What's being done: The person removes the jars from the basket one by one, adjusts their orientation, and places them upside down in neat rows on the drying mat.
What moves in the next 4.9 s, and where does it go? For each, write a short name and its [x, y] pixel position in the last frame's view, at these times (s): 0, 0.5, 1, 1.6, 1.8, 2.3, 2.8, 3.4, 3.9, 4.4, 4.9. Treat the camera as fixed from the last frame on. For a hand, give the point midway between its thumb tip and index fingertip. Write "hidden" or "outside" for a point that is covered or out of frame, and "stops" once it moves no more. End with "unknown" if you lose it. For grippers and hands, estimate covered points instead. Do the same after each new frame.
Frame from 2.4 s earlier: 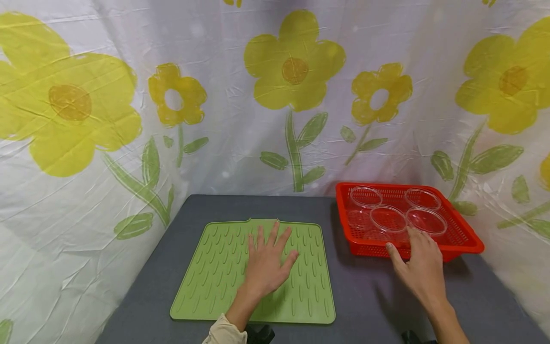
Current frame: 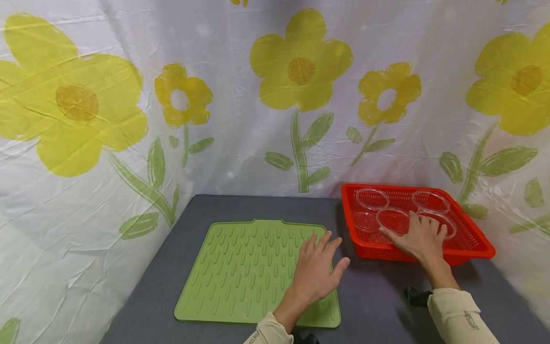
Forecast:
clear plastic jar: [390, 230] [390, 230] [391, 226] [391, 224] [389, 222] [386, 218] [383, 216] [373, 225] [359, 239] [350, 245] [352, 248]
left hand: [338, 247] [337, 247] [336, 247] [334, 240] [333, 238] [329, 237] [325, 232] [329, 232] [337, 237] [340, 241] [342, 244]
right hand: [390, 220] [389, 223] [392, 217] [392, 211] [390, 211] [387, 207] [385, 206] [371, 215] [354, 230] [346, 235] [346, 239]

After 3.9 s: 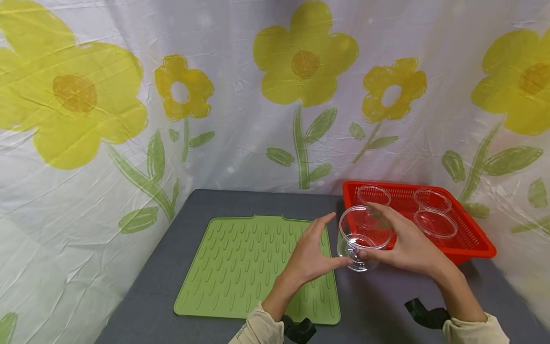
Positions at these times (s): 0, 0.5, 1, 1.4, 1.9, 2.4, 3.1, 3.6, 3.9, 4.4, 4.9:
clear plastic jar: [363, 238] [353, 244] [354, 246] [349, 244] [340, 243] [342, 246] [344, 251] [345, 255] [341, 258] [338, 264] [337, 264]
left hand: [339, 235] [343, 240] [344, 242] [338, 240] [323, 236] [325, 241] [325, 244] [318, 244] [321, 247] [328, 254] [327, 255]
right hand: [357, 228] [348, 233] [349, 237] [351, 236] [350, 242] [345, 245] [342, 249] [342, 252] [338, 259] [334, 265] [334, 266]

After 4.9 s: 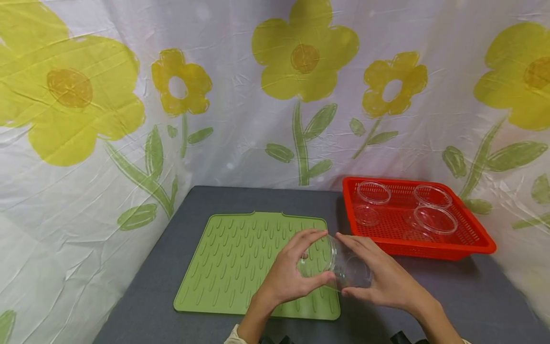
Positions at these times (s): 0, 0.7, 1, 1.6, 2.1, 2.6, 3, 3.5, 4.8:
clear plastic jar: [336, 261] [334, 257] [331, 256] [330, 260] [328, 265] [330, 266] [326, 265] [323, 263] [319, 259]
left hand: [326, 252] [303, 242] [298, 242] [296, 245] [317, 263] [321, 268] [320, 267] [313, 263] [263, 252]
right hand: [333, 263] [343, 254] [343, 252] [342, 255] [334, 261] [327, 263] [325, 262] [330, 257] [325, 255]

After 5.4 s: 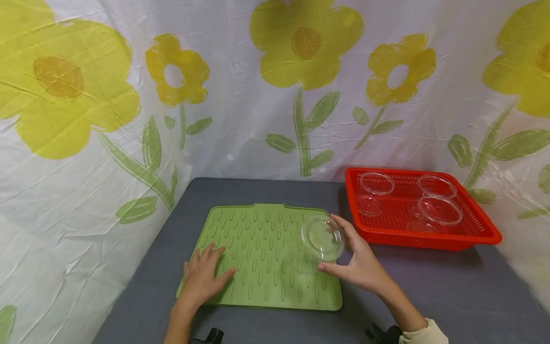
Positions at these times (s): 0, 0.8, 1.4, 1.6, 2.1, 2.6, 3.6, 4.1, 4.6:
clear plastic jar: [315, 248] [290, 234] [262, 222] [258, 219] [247, 214] [238, 214] [233, 214] [227, 214] [227, 213]
right hand: [318, 239] [293, 222] [265, 212] [259, 208] [247, 203] [239, 203] [234, 203] [228, 204] [228, 205]

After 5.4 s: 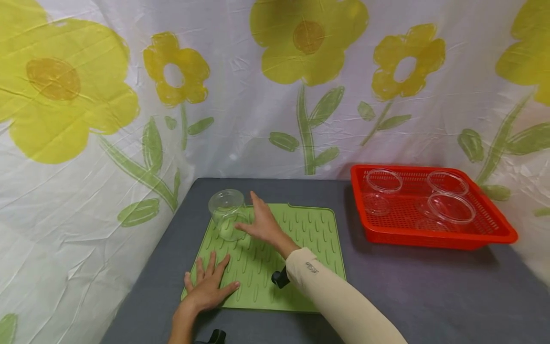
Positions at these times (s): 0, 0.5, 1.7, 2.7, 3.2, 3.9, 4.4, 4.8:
right hand: [239, 207] [249, 207] [287, 202] [350, 197] [392, 198] [447, 206] [448, 210] [445, 212]

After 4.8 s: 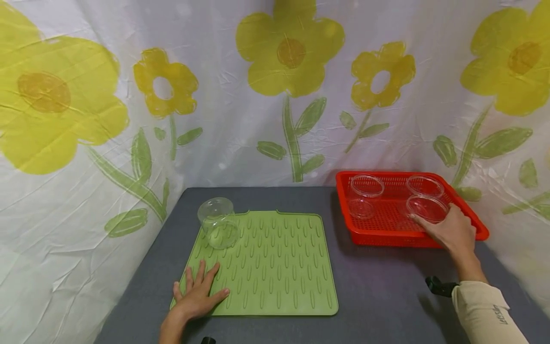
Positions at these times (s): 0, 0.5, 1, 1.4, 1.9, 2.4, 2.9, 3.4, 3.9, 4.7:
clear plastic jar: [420, 217] [419, 216] [420, 212] [422, 207] [422, 202] [402, 206] [363, 228] [341, 251] [323, 270] [316, 274]
right hand: [424, 212] [425, 208] [426, 203] [428, 198] [430, 190] [406, 195] [364, 214] [339, 239] [321, 259] [319, 265]

